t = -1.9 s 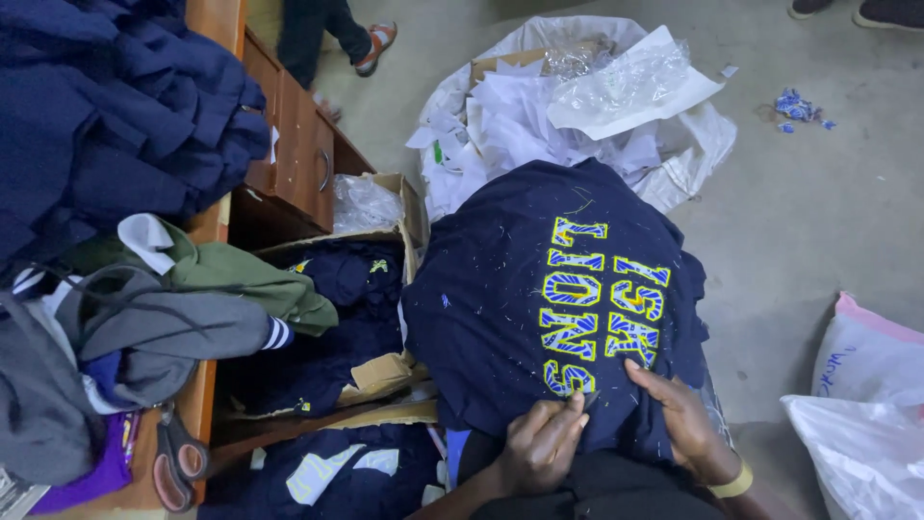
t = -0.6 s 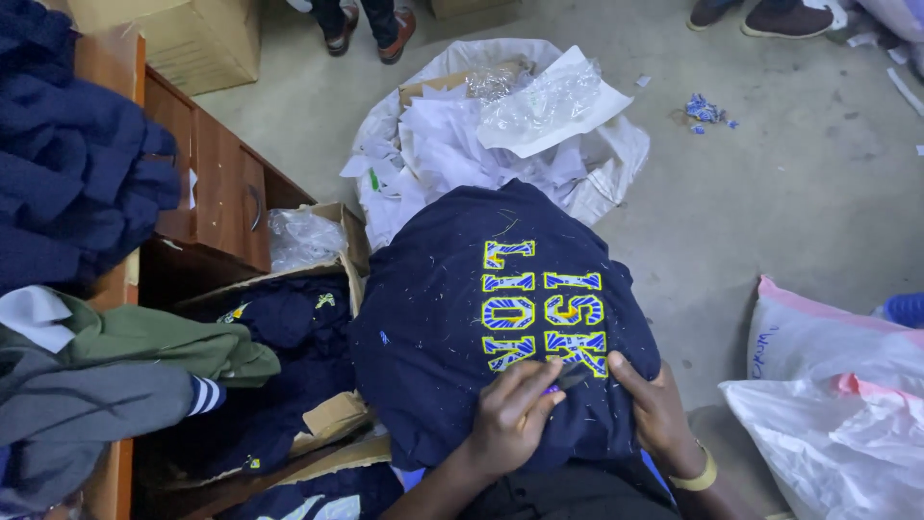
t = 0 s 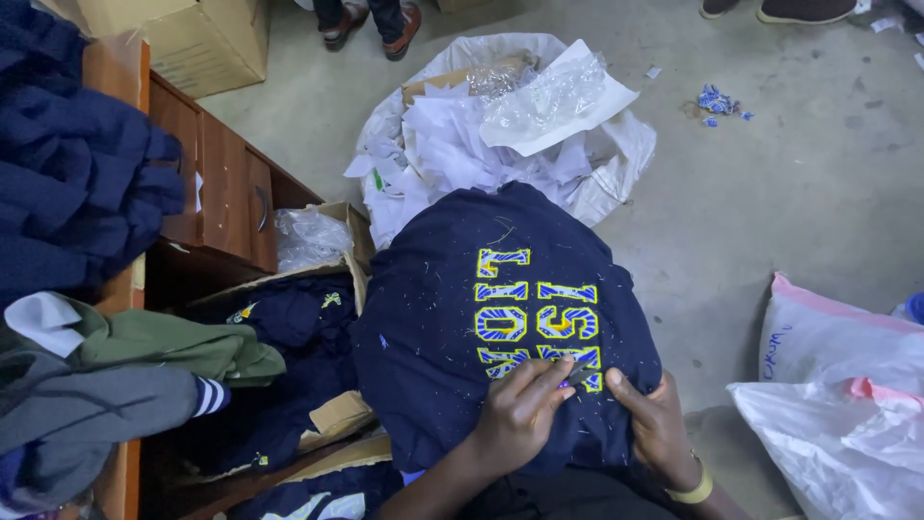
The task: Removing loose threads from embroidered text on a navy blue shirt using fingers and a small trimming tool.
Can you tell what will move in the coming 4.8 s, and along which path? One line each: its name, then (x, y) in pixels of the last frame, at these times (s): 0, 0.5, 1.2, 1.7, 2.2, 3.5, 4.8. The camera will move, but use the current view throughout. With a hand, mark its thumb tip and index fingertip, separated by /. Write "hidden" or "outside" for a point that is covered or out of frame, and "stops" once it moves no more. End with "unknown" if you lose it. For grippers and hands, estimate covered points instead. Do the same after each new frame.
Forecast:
small purple thread snips: (575, 377) (576, 367) (560, 341) (562, 339) (560, 343) (546, 344) (555, 337)
left hand: (566, 386)/(569, 360) (565, 377)/(572, 356) (555, 350)/(551, 322) (558, 350)/(553, 322) (555, 355)/(552, 327) (546, 356)/(538, 328) (546, 341)/(554, 319)
right hand: (607, 371)/(595, 341) (606, 376)/(593, 350) (605, 328)/(598, 306) (611, 364)/(610, 334) (605, 349)/(606, 314) (605, 384)/(604, 365) (584, 370)/(578, 336)

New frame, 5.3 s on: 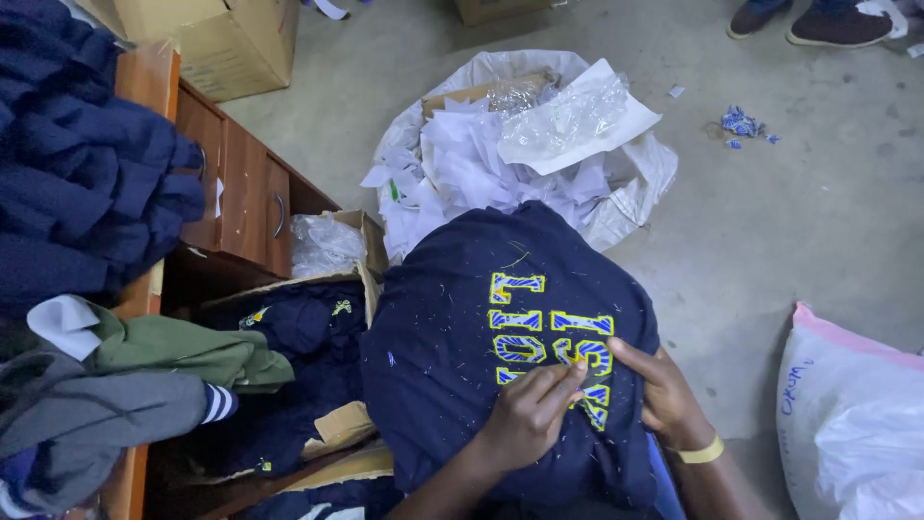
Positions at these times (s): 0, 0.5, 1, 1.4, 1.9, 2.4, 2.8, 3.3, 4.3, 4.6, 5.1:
navy shirt with embroidered lettering: (513, 347) (518, 340) (519, 338) (519, 339) (518, 339) (513, 338) (510, 328) (506, 329) (507, 334) (506, 334) (503, 323)
small purple thread snips: (582, 378) (578, 356) (578, 354) (579, 351) (583, 347) (574, 343) (568, 353) (529, 326) (518, 333) (492, 324) (507, 325)
left hand: (577, 392)/(584, 365) (566, 359)/(578, 339) (574, 359)/(579, 333) (565, 353)/(585, 335) (568, 350)/(583, 329) (561, 351)/(575, 330) (568, 361)/(570, 329) (535, 334)/(536, 305) (515, 341)/(520, 320) (499, 334)/(505, 313) (499, 336)/(504, 311)
right hand: (606, 342)/(585, 319) (623, 343)/(609, 312) (613, 351)/(605, 322) (614, 348)/(608, 317) (610, 355)/(603, 323) (618, 351)/(610, 311) (613, 362)/(606, 352) (580, 329)/(569, 308) (584, 367)/(576, 358) (599, 373)/(578, 363) (593, 368)/(583, 359)

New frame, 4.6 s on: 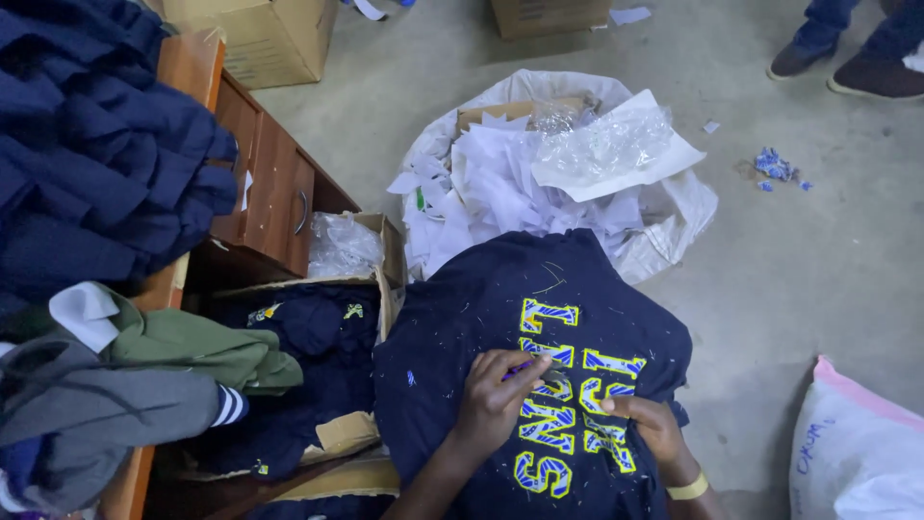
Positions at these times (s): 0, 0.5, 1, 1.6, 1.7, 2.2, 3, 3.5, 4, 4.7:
navy shirt with embroidered lettering: (531, 368) (528, 356) (527, 355) (517, 352) (516, 349) (522, 367) (530, 367) (522, 367) (530, 369) (534, 368)
small purple thread snips: (531, 367) (546, 369) (539, 373) (532, 370) (529, 371) (509, 367) (526, 364) (535, 373) (532, 376) (500, 381)
left hand: (536, 376)/(548, 358) (535, 378)/(547, 355) (536, 372)/(545, 358) (530, 378)/(531, 356) (525, 379)/(527, 361) (520, 374)/(518, 354) (519, 370)/(523, 352) (534, 379)/(540, 363) (531, 376)/(540, 369) (502, 385)/(501, 365)
right hand: (630, 420)/(606, 405) (622, 412)/(611, 401) (625, 406)/(612, 400) (610, 396)/(594, 372) (614, 396)/(594, 377) (616, 399)/(593, 367) (623, 401)/(606, 384) (613, 402)/(579, 367) (623, 401)/(595, 371) (595, 393)/(584, 367)

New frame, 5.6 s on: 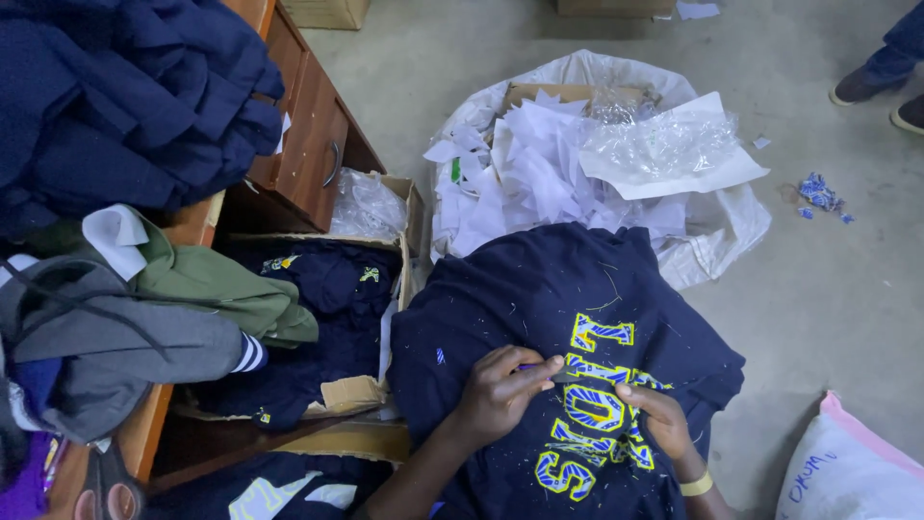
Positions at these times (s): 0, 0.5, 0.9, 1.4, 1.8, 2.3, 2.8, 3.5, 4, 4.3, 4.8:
navy shirt with embroidered lettering: (566, 368) (565, 369) (566, 368) (565, 369) (564, 370) (564, 372) (565, 376) (591, 408) (512, 375) (472, 358) (438, 360)
small purple thread snips: (549, 371) (550, 375) (557, 361) (554, 353) (557, 356) (561, 366) (560, 375) (591, 513) (377, 321) (360, 330) (333, 345)
left hand: (550, 378)/(558, 358) (555, 377)/(568, 369) (558, 369)/(573, 356) (547, 359)/(557, 335) (557, 363)/(558, 336) (559, 376)/(559, 351) (557, 380)/(560, 356) (588, 503)/(613, 509) (380, 313)/(383, 311) (336, 312)/(331, 320) (338, 329)/(348, 321)
right hand: (631, 412)/(621, 391) (631, 414)/(623, 392) (631, 420)/(614, 401) (630, 426)/(618, 420) (631, 432)/(619, 427) (625, 436)/(612, 429) (621, 440)/(600, 430) (659, 465)/(641, 431) unknown

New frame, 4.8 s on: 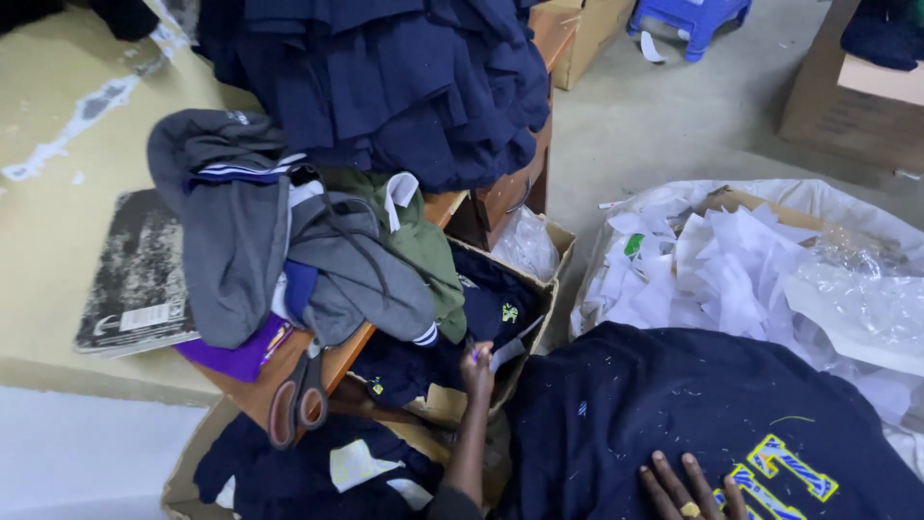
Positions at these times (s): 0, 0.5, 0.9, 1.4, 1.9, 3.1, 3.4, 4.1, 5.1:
navy shirt with embroidered lettering: (693, 430) (728, 483) (921, 443) stops
navy shirt with lettering and orange patches: (469, 339) (499, 365) outside (705, 489) outside outside outside outside outside
small purple thread snips: (475, 354) (505, 411) (544, 467) outside outside outside outside outside outside
left hand: (487, 342)/(496, 339) (530, 403)/(526, 412) outside outside outside outside outside outside outside
right hand: (658, 500)/(645, 462) (648, 519)/(633, 491) outside outside outside outside outside outside outside

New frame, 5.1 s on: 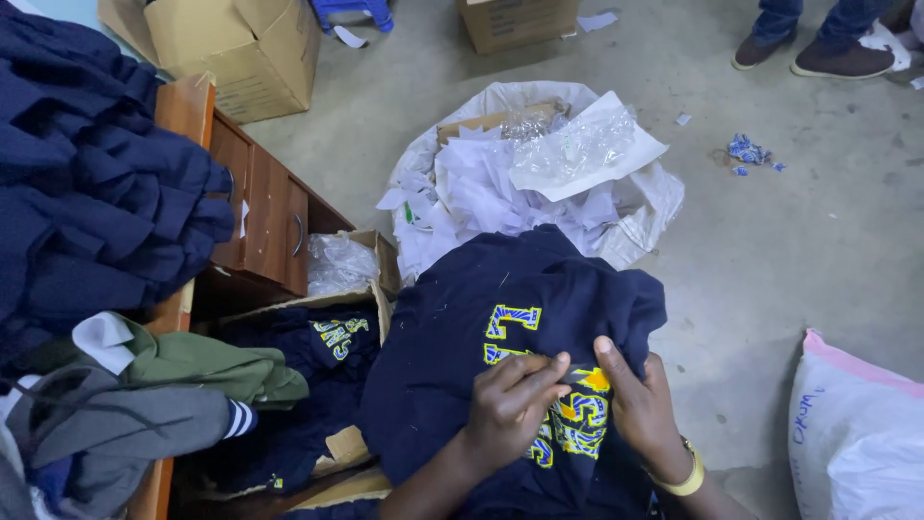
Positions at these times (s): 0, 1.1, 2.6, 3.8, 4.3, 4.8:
small purple thread snips: (564, 376) (570, 386) (566, 392) (574, 402) (589, 413) (578, 420)
left hand: (567, 385)/(566, 361) (573, 399)/(573, 377) (558, 404)/(569, 388) (570, 410)/(573, 394) (586, 421)/(589, 402) (581, 432)/(570, 400)
right hand: (600, 352)/(613, 366) (600, 365)/(605, 328) (578, 359)/(571, 341) (595, 356)/(587, 359) (599, 355)/(608, 388) (607, 352)/(594, 367)

